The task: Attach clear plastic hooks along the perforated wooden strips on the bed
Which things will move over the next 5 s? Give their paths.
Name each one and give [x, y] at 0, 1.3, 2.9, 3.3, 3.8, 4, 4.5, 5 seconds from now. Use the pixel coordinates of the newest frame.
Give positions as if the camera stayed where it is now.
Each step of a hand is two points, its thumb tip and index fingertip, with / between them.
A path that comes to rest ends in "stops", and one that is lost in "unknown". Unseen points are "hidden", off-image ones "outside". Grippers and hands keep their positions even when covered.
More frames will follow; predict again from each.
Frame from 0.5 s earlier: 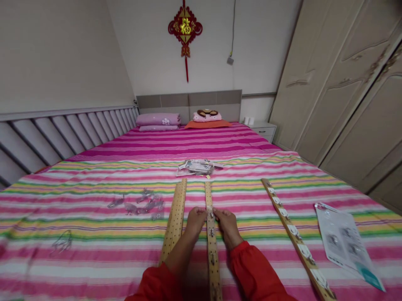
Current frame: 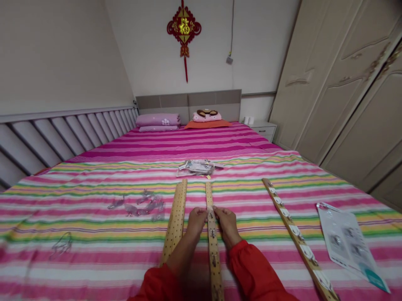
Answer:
perforated wooden strip: [213, 238] [213, 238] [214, 259] [214, 256] [214, 252] stops
clear plastic hook: [211, 214] [211, 214] [209, 240] [210, 240] stops
clear plastic hook: hidden hidden hidden hidden hidden [147, 217] [141, 215] [195, 222]
left hand: [209, 210]/[207, 212] [211, 215]/[212, 206] [207, 243]/[209, 229] [209, 245]/[211, 230] [151, 226]/[152, 217] [149, 226]/[153, 217] [146, 218]/[147, 218] [188, 224]/[184, 224]
right hand: [213, 205]/[216, 214] [217, 206]/[218, 216] [214, 229]/[222, 244] unknown

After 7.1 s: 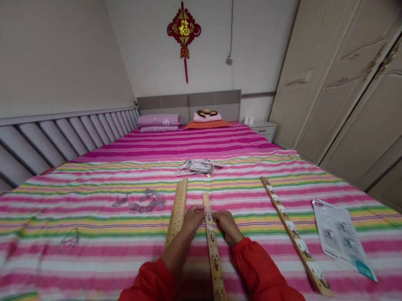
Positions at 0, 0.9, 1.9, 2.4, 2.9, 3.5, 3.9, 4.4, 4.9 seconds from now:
clear plastic hook: hidden hidden hidden [151, 200] [144, 203] [173, 202] [185, 207] [198, 204] [206, 203]
left hand: [208, 213]/[205, 208] [207, 213]/[206, 212] [153, 202]/[153, 203] [151, 203]/[149, 203] [147, 205]/[143, 209] [172, 204]/[168, 207] [186, 208]/[183, 211] [197, 204]/[195, 209] [206, 200]/[201, 199]
right hand: [213, 212]/[217, 219] [211, 211]/[216, 220] [214, 210]/[217, 220] [214, 211]/[218, 220] [215, 211]/[219, 219] [190, 213]/[190, 212] [189, 217]/[189, 216] [202, 208]/[202, 211] [212, 202]/[212, 209]

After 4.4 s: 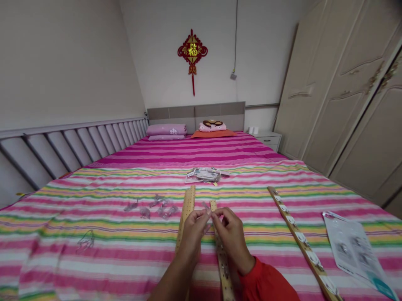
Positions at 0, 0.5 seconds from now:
left hand: [209, 209]/[207, 214] [216, 206]/[211, 206]
right hand: [213, 214]/[213, 217] [222, 209]/[222, 216]

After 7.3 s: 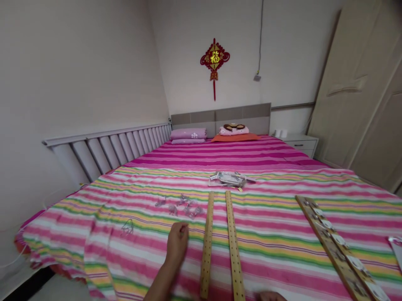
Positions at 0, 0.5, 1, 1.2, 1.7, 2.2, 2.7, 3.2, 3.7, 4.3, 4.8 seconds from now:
clear plastic hook: [188, 214] [185, 210] [185, 220] [187, 227] [189, 228] [186, 228] [183, 228] [189, 233] [224, 258] [240, 287] outside
left hand: [186, 227]/[188, 226] [184, 215]/[187, 216] [182, 223]/[180, 226] [183, 228]/[179, 232] [185, 234]/[184, 232] [182, 232]/[178, 235] [177, 231]/[177, 236] [184, 237]/[182, 243] [218, 259]/[215, 264] [234, 283]/[236, 289] [240, 295]/[246, 292]

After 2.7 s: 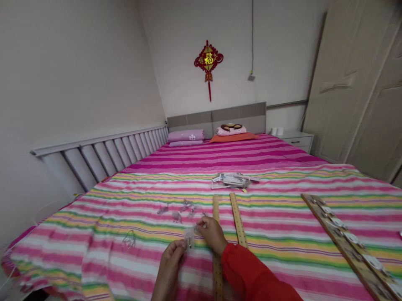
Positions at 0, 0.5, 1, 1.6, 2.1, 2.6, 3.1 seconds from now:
clear plastic hook: [190, 237] [198, 244] [240, 271] outside outside outside outside
left hand: [185, 242]/[184, 246] [193, 248]/[192, 255] [234, 272]/[231, 278] [254, 300]/outside outside outside outside
right hand: [199, 227]/[195, 226] [205, 230]/[205, 236] [254, 272]/[250, 271] outside/[268, 287] outside outside outside

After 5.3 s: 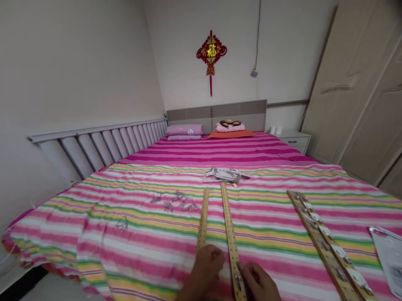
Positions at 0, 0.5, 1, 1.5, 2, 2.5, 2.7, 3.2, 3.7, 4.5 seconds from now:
clear plastic hook: [182, 207] [182, 208] [188, 214] [229, 248] [234, 244] [233, 244] [234, 246] [234, 247] [233, 250] [235, 252]
left hand: [222, 251]/[221, 259] [183, 212]/[184, 212] [188, 219]/[184, 222] [227, 251]/[222, 253] [232, 247]/[231, 247] [232, 242]/[229, 242] [232, 243]/[229, 244] [230, 245]/[228, 245] [228, 247]/[226, 244] [191, 205]/[196, 203]

